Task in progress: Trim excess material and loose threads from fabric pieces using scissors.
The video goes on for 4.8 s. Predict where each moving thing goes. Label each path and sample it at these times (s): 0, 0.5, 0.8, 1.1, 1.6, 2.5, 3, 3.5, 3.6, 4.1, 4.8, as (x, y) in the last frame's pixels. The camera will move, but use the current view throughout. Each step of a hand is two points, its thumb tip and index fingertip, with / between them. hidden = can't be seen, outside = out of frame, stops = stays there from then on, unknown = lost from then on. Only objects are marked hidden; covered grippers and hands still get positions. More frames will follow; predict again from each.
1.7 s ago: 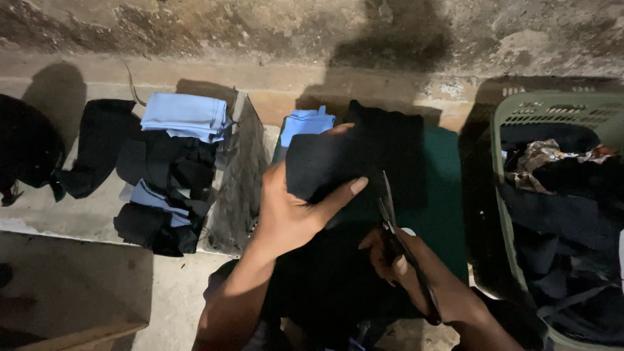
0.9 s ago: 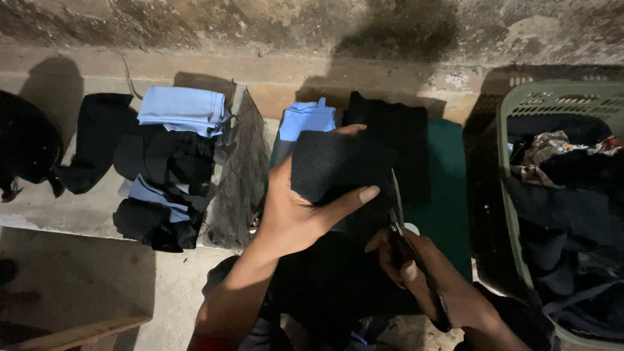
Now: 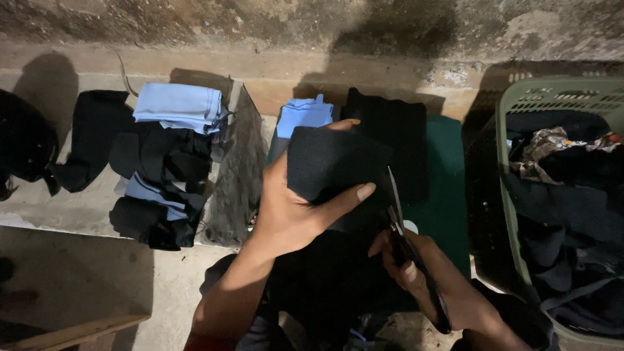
black-handled scissors: (406, 244) (404, 244) (405, 244) (401, 244) (398, 244) (395, 242) (393, 240) (400, 243) (403, 243) (412, 240) (410, 237)
small black fabric piece: (339, 171) (338, 171) (339, 171) (336, 170) (332, 170) (327, 169) (326, 170) (335, 176) (340, 178) (356, 188) (354, 187)
left hand: (367, 185)/(351, 129) (367, 186)/(349, 129) (367, 187)/(347, 127) (365, 187)/(343, 127) (363, 188)/(339, 128) (359, 188)/(337, 130) (359, 187)/(338, 132) (367, 193)/(350, 135) (370, 196)/(354, 139) (389, 212)/(377, 153) (388, 211)/(375, 150)
right hand: (398, 255)/(370, 259) (404, 263)/(367, 258) (404, 261)/(369, 261) (396, 262)/(373, 267) (392, 262)/(377, 275) (387, 252)/(381, 271) (384, 250)/(381, 275) (391, 256)/(374, 267) (393, 256)/(376, 267) (405, 255)/(379, 262) (396, 256)/(390, 270)

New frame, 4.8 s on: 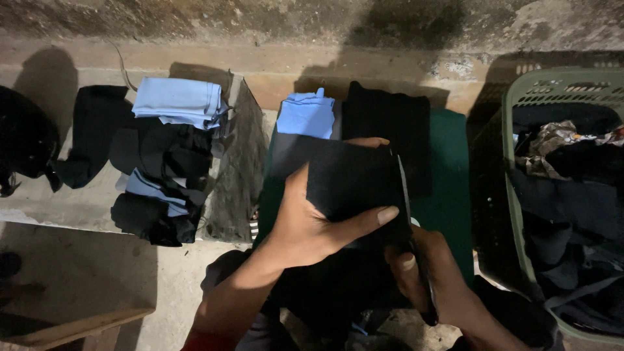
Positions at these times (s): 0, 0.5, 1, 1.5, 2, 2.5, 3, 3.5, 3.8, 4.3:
black-handled scissors: (412, 237) (410, 234) (415, 235) (447, 204) (454, 193) (444, 201) (446, 212) stops
small black fabric piece: (355, 184) (354, 184) (351, 182) (315, 181) (305, 203) (288, 261) (288, 252) (294, 252) (301, 271) (316, 298)
left hand: (390, 209)/(377, 146) (389, 210)/(376, 147) (386, 207)/(373, 148) (344, 178)/(328, 205) (317, 183)/(322, 197) (297, 237)/(281, 231) (301, 229)/(287, 223) (291, 222)/(290, 229) (303, 238)/(308, 247) (319, 292)/(327, 274)
right hand: (398, 254)/(392, 268) (395, 250)/(396, 272) (413, 255)/(389, 248) (426, 193)/(439, 223) (436, 205)/(451, 215) (428, 208)/(453, 212) (369, 227)/(373, 218) (380, 336)/(375, 317) (349, 282)/(346, 264) (356, 281)/(350, 276)

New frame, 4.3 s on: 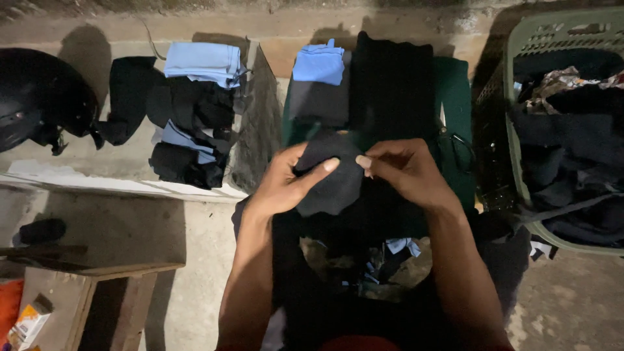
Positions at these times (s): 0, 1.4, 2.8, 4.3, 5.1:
small black fabric piece: (331, 175) (372, 158) (355, 190) (349, 186) (349, 193)
left hand: (334, 163)/(340, 147) (303, 184)/(297, 167) (360, 194)/(362, 160) (333, 165)/(343, 174) (341, 174)/(349, 175)
right hand: (364, 167)/(359, 162) (443, 128)/(442, 128) (364, 175)/(362, 165) (350, 179)/(339, 175) (371, 186)/(356, 164)

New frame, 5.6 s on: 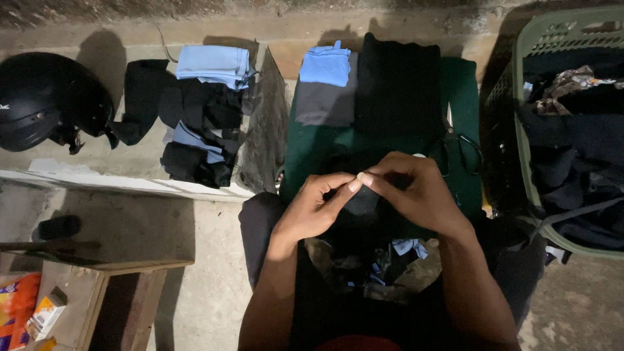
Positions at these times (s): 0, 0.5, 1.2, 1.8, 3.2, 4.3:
black-handled scissors: (453, 142) (453, 142) (453, 142) (453, 142) (456, 142) (424, 143)
small black fabric piece: (359, 200) (358, 198) (356, 182) (352, 189) (353, 110) (343, 109)
left hand: (353, 184)/(364, 194) (356, 174)/(372, 160) (364, 179)/(359, 149) (350, 174)/(353, 157) (359, 81)/(363, 77) (349, 87)/(351, 85)
right hand: (365, 183)/(362, 174) (367, 182)/(363, 169) (369, 158)/(368, 150) (369, 171)/(366, 152) (438, 160)/(478, 134) (443, 139)/(378, 141)

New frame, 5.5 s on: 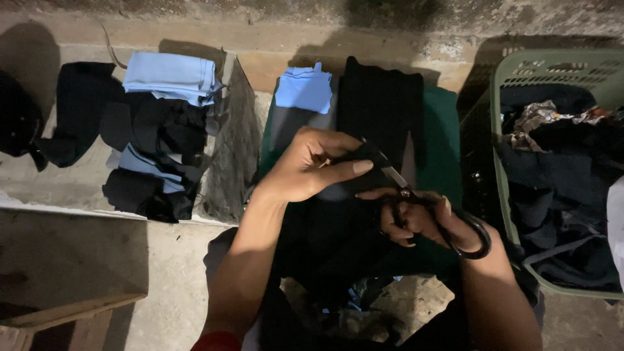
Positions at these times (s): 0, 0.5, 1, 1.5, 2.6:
right hand: (453, 201)/(366, 199) (442, 204)/(373, 220) (430, 209)/(396, 243) (438, 212)/(397, 236) (422, 205)/(415, 246)

